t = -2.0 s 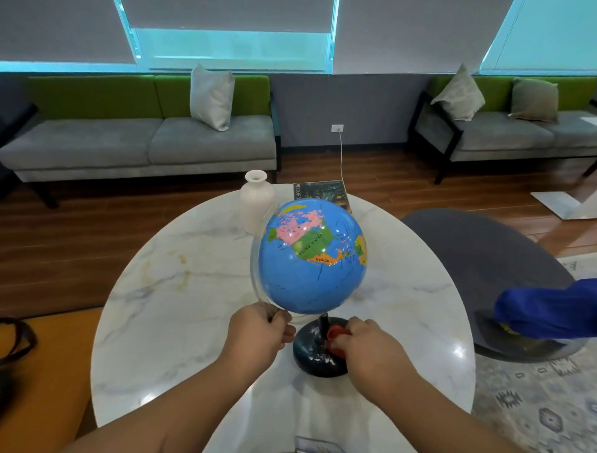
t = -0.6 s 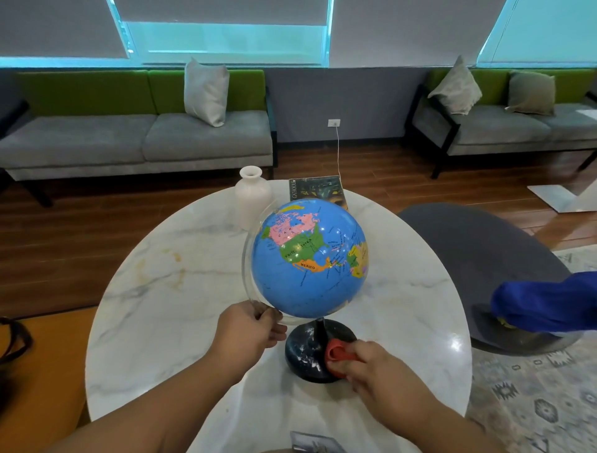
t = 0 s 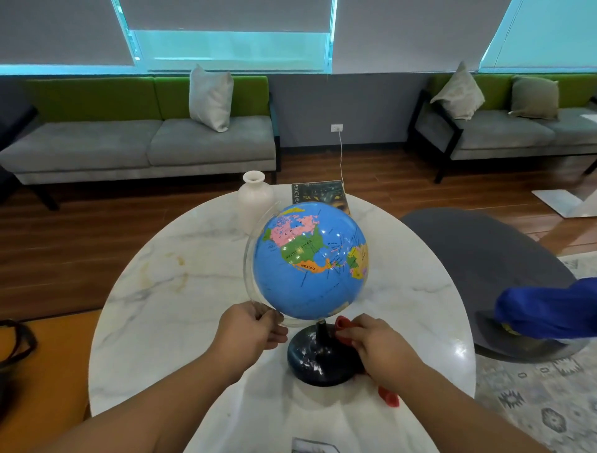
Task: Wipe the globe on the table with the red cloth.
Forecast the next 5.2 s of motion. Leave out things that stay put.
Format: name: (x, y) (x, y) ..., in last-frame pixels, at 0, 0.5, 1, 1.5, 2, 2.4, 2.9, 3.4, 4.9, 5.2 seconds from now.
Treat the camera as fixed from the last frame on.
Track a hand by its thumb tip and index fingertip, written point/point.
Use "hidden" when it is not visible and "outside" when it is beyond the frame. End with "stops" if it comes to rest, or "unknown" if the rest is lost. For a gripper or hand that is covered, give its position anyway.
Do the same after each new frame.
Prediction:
blue globe on black stand: (311, 267) (306, 267) (311, 268) (307, 267) (305, 265) (312, 267) (331, 274) (345, 261) (303, 284) (298, 282)
red cloth: (384, 392) (383, 391) (353, 338) (341, 355) (374, 362) (348, 379) (348, 388) (390, 353) (339, 374) (322, 354)
left hand: (275, 312)/(278, 322) (272, 310)/(274, 320) (275, 310)/(276, 320) (272, 311)/(275, 319) (269, 309)/(273, 314) (288, 316)/(287, 332) (327, 359)/(340, 338) (279, 324)/(281, 305) (278, 338)/(282, 324) (277, 336)/(279, 325)
right hand: (347, 338)/(331, 327) (344, 336)/(326, 327) (357, 354)/(337, 342) (351, 381)/(332, 365) (374, 341)/(353, 332) (326, 342)/(323, 338) (316, 342)/(322, 342) (385, 311)/(377, 316) (333, 351)/(318, 348) (325, 350)/(316, 353)

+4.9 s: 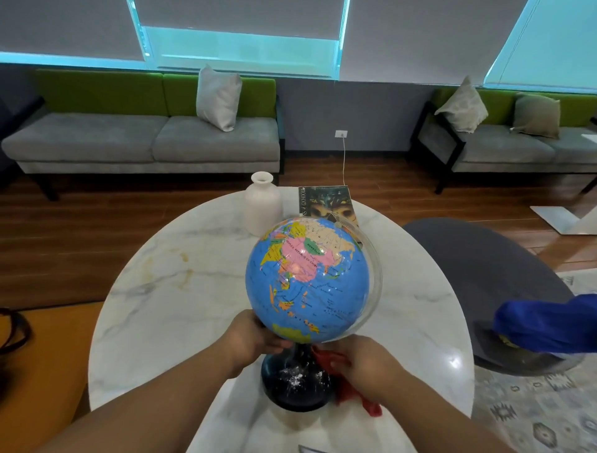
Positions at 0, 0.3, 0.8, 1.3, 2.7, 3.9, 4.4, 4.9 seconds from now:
red cloth: (341, 378) (324, 358) (321, 362) (335, 351) (335, 362) (314, 350) (345, 365) (323, 355)
left hand: (282, 340)/(286, 325) (280, 337)/(283, 326) (277, 341)/(285, 327) (284, 332)/(288, 324) stops
right hand: (336, 355)/(321, 351) (328, 354)/(318, 356) (328, 361)/(316, 361) (344, 342)/(326, 341) (333, 365)/(320, 355) (323, 351)/(307, 347) (342, 360)/(328, 368) (321, 364)/(309, 359)

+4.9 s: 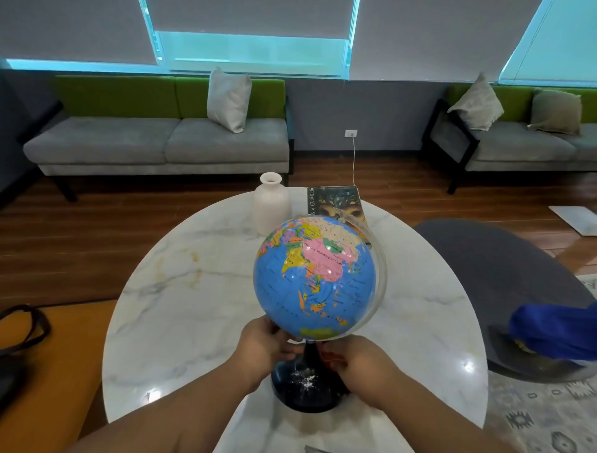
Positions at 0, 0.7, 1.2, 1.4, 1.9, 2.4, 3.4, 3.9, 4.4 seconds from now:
blue globe on black stand: (314, 284) (324, 286) (321, 280) (320, 279) (316, 277) stops
red cloth: (330, 356) (342, 391) (334, 363) (346, 360) (338, 366) (324, 372) (330, 366) (322, 362) (330, 363)
left hand: (292, 328)/(295, 327) (298, 329)/(301, 326) (295, 323)/(300, 326) (296, 325)/(301, 327) (299, 325)/(302, 327) (300, 318)/(301, 322) (308, 316)/(307, 322) stops
right hand: (329, 365)/(316, 360) (353, 399)/(331, 389) (342, 369)/(325, 357) (354, 361)/(336, 350) (345, 371)/(327, 358) (340, 380)/(318, 368) (346, 372)/(321, 358) (337, 366)/(314, 355) (346, 362)/(322, 350)

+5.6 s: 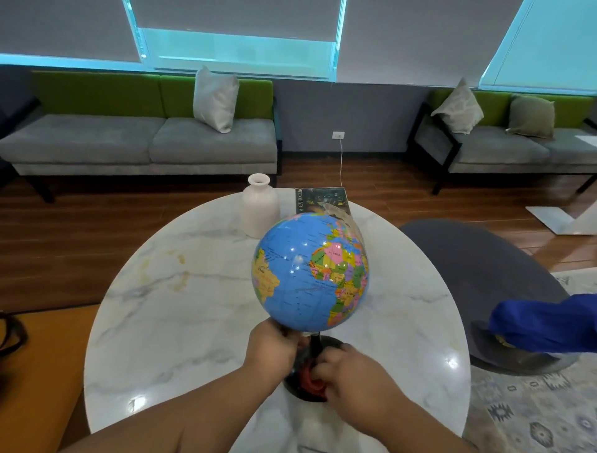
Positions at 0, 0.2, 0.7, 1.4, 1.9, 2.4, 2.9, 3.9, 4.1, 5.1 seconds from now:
blue globe on black stand: (310, 278) (302, 273) (308, 279) (311, 288) (310, 280) (315, 286) (301, 273) (304, 275) (295, 276) (276, 255)
red cloth: (311, 378) (309, 376) (311, 390) (355, 392) (310, 379) (307, 389) (312, 370) (328, 368) (325, 366) (302, 298)
left hand: (298, 328)/(300, 330) (292, 320)/(295, 324) (292, 330)/(294, 328) (292, 339)/(289, 324) (290, 321)/(291, 319) (296, 342)/(294, 337) (298, 319)/(296, 322) (308, 329)/(316, 327) (305, 331)/(314, 332) (294, 311)/(301, 315)
right hand: (328, 388)/(311, 381) (329, 397)/(315, 394) (323, 401)/(305, 390) (329, 346)/(321, 341) (327, 395)/(305, 380) (321, 412)/(304, 395) (321, 416)/(305, 383) (349, 389)/(319, 366) (343, 385)/(318, 368) (316, 305)/(294, 289)

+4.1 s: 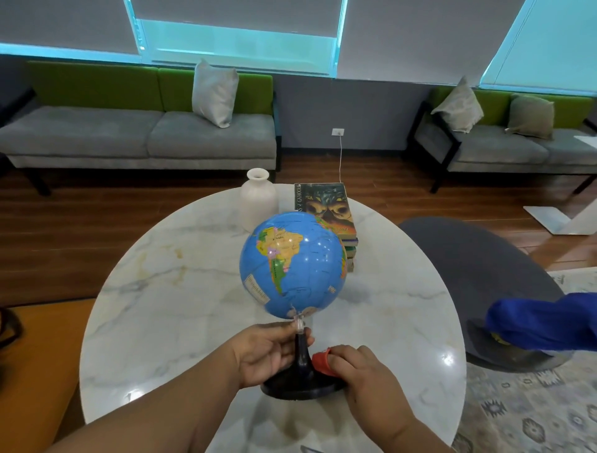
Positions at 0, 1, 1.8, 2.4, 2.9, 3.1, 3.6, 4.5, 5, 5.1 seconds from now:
blue globe on black stand: (294, 273) (274, 251) (273, 246) (282, 242) (289, 234) (286, 234) (296, 232) (292, 211) (303, 208) (311, 208)
red cloth: (323, 362) (301, 294) (314, 299) (320, 338) (291, 350) (311, 318) (298, 341) (302, 328) (371, 368) (373, 360)
left hand: (303, 327)/(311, 328) (292, 307)/(299, 311) (286, 302)/(294, 303) (287, 301)/(294, 294) (287, 290)/(291, 281) (292, 292)/(297, 289) (294, 291)/(300, 286) (291, 272)/(297, 271) (310, 288)/(320, 281) (314, 287)/(327, 282)
right hand: (340, 382)/(315, 365) (315, 301)/(293, 285) (330, 306)/(311, 295) (336, 351)/(309, 335) (318, 368)/(286, 355) (329, 338)/(300, 315) (320, 350)/(290, 340) (325, 338)/(297, 330) (330, 319)/(314, 325) (329, 316)/(313, 318)

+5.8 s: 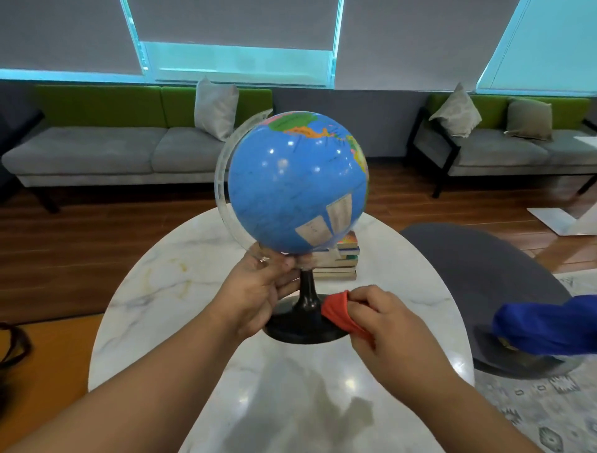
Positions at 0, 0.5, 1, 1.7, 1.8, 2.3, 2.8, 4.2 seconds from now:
blue globe on black stand: (297, 193) (309, 206) (298, 204) (299, 247) (297, 257) (282, 296) (273, 305) (186, 203)
red cloth: (340, 313) (309, 340) (318, 342) (380, 324) (378, 333) (360, 363) (360, 357) (340, 307)
left hand: (295, 258)/(292, 246) (301, 269)/(294, 260) (297, 268)/(287, 257) (294, 305)/(287, 284) (282, 313)/(278, 290) (254, 313)/(261, 305) (200, 299)/(210, 292) (127, 202)/(131, 200)
right hand: (351, 337)/(335, 313) (338, 355)/(305, 344) (349, 359)/(313, 352) (367, 259)/(359, 231) (362, 272)/(357, 241) (341, 316)/(339, 288) (335, 314)/(336, 287) (317, 270)/(317, 253)

